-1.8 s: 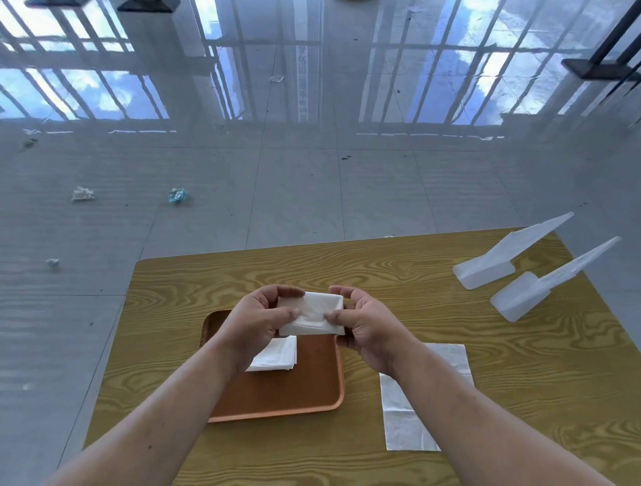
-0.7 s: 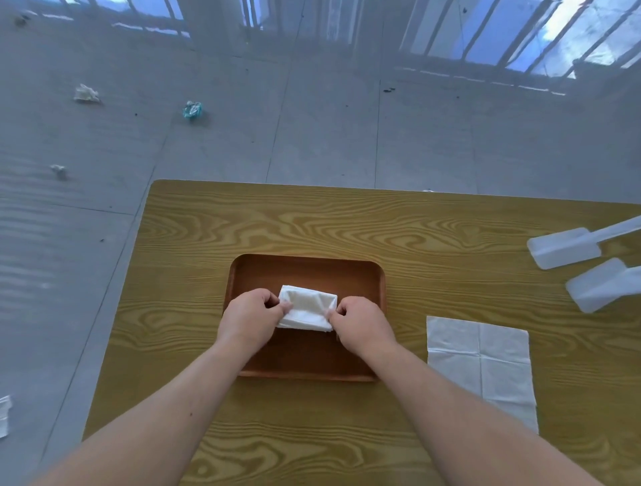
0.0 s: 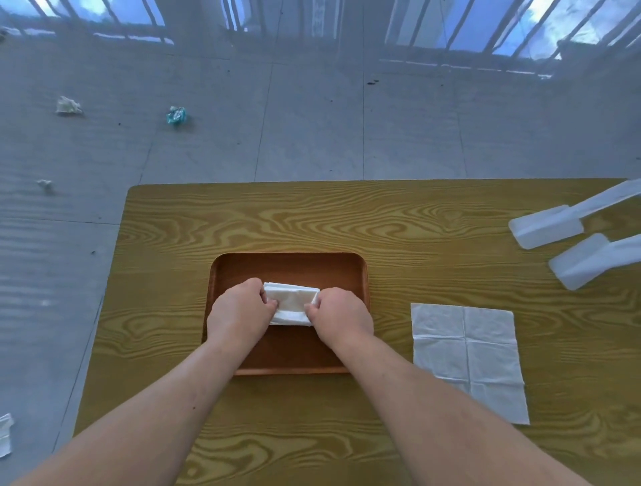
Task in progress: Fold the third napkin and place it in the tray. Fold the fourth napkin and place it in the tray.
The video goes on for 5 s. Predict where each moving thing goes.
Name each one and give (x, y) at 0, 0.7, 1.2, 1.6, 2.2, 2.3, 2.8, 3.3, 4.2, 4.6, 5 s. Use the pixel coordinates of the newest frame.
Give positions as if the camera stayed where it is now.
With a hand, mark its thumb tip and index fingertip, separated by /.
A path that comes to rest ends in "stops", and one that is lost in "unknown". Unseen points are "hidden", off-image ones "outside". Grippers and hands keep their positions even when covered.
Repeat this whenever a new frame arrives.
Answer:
white paper napkin: (290, 303) (308, 317) stops
white paper napkin: (468, 359) (468, 359) (484, 365) (483, 371) (503, 356) (498, 341) (395, 292) (398, 296) (400, 304) (397, 307) (391, 296)
left hand: (270, 298)/(260, 307) (461, 333)/(469, 317) (474, 334)/(452, 309) (486, 341)/(459, 306) (517, 324)/(508, 319) (511, 303)/(502, 303) (371, 245)/(370, 248) (331, 278)/(357, 274) (383, 242)/(380, 188) (396, 279)/(372, 306) (386, 293)/(377, 260)
right hand: (310, 302)/(318, 317) (494, 380)/(493, 365) (532, 390)/(512, 364) (531, 387)/(509, 361) (528, 348)/(504, 351) (536, 343)/(490, 345) (433, 290)/(415, 278) (460, 292)/(444, 283) (425, 323)/(412, 283) (425, 300)/(437, 239) (414, 296)/(419, 244)

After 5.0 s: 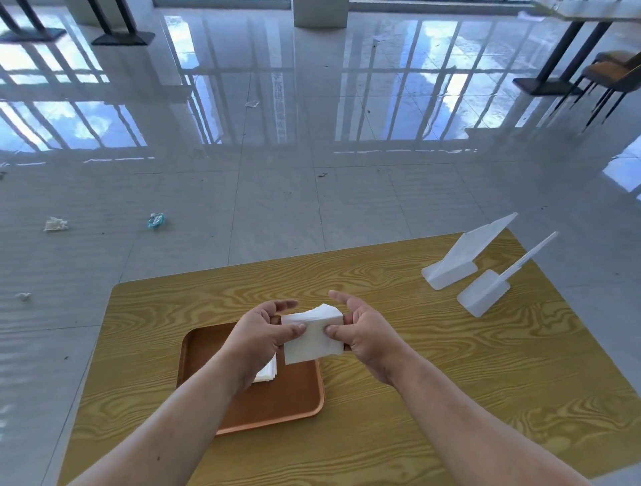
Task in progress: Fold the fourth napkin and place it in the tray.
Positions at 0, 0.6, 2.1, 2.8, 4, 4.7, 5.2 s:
white paper napkin: (312, 335) (316, 334) (330, 331) (335, 320) (244, 359) (248, 363) (249, 363)
left hand: (304, 331)/(299, 309) (304, 324)/(308, 326) (303, 321)/(323, 323) (323, 319)/(322, 315) (224, 355)/(220, 369) (231, 360)/(220, 371) (229, 358)/(216, 367)
right hand: (326, 331)/(328, 294) (332, 321)/(325, 322) (355, 323)/(340, 320) (354, 320)/(352, 316) (270, 357)/(272, 365) (267, 359)/(274, 368) (267, 360)/(279, 370)

